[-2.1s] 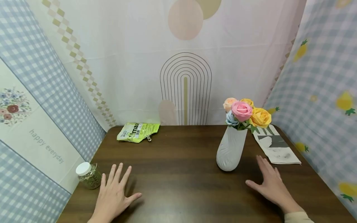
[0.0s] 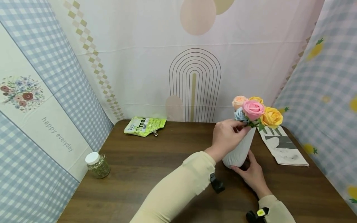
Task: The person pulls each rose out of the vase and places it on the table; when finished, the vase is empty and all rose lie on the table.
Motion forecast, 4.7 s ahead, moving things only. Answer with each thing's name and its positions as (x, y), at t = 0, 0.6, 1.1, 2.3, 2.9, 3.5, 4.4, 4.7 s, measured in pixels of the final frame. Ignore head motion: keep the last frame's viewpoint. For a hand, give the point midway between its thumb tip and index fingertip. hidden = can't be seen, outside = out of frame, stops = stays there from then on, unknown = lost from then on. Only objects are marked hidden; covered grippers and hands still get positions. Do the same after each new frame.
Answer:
pink rose: (253, 110) (251, 110) (248, 111) (220, 103) (218, 98) (191, 96) (135, 111) (123, 117)
left hand: (250, 126) (251, 123) (248, 123) (235, 114) (232, 111) (214, 105) (160, 114) (146, 124)

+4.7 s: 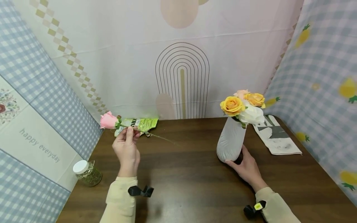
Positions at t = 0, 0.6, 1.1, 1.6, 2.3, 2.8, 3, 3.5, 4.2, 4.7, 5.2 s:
pink rose: (109, 121) (112, 116) (130, 122) (137, 135) (139, 143) stops
yellow rose: (232, 106) (232, 106) (232, 106) (232, 106) (232, 106) (232, 106) (232, 106) (232, 106) (232, 106) (232, 106) (244, 102)
left hand: (134, 126) (127, 129) (133, 136) (138, 148) (139, 155) (140, 155) (139, 155) (140, 156) (170, 134) (227, 120) (244, 112)
right hand: (234, 151) (238, 149) stops

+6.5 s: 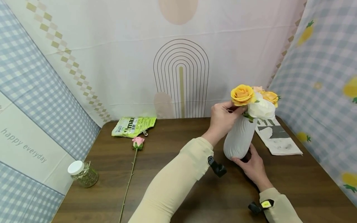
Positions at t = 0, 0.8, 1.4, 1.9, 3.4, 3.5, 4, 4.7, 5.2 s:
yellow rose: (243, 95) (224, 85) (176, 76) (146, 81) (153, 140) (153, 141) stops
left hand: (247, 106) (235, 96) (196, 82) (163, 91) (153, 151) (153, 152) (153, 153) (152, 153) (152, 151)

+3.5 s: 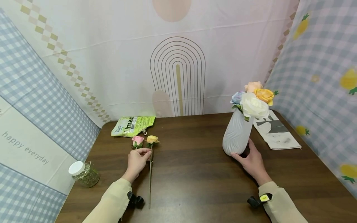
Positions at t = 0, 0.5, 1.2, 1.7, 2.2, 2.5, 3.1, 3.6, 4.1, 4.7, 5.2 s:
white rose: (254, 106) (254, 106) (254, 106) (254, 106) (254, 106) (254, 106) (254, 106) (255, 107) (257, 106) (258, 104) (248, 92)
left hand: (153, 151) (153, 152) (152, 152) (151, 149) (176, 136) (203, 128) (241, 115) (247, 115) (249, 115) (249, 112) (246, 103)

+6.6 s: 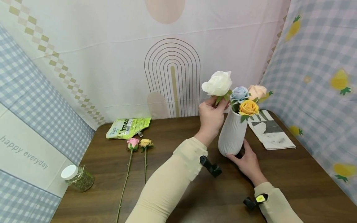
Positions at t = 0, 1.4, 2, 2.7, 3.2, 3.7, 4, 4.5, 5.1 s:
white rose: (218, 84) (127, 93) (135, 115) (153, 122) (165, 131) (165, 137) stops
left hand: (229, 95) (147, 100) (148, 123) (161, 135) (168, 144) (168, 150) (167, 151) (167, 153) (167, 153)

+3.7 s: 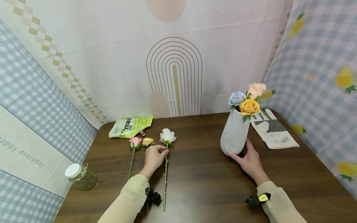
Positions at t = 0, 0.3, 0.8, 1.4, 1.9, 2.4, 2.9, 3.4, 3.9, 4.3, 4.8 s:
white rose: (167, 136) (166, 137) (165, 138) (166, 139) (177, 140) stops
yellow rose: (250, 107) (250, 107) (250, 107) (250, 107) (250, 107) (250, 107) (250, 107) (251, 107) (253, 102) (257, 99) (256, 99)
left hand: (170, 149) (169, 150) (169, 152) (169, 153) (173, 139) (217, 128) (242, 114) (251, 113) (253, 108) (253, 110) (250, 109)

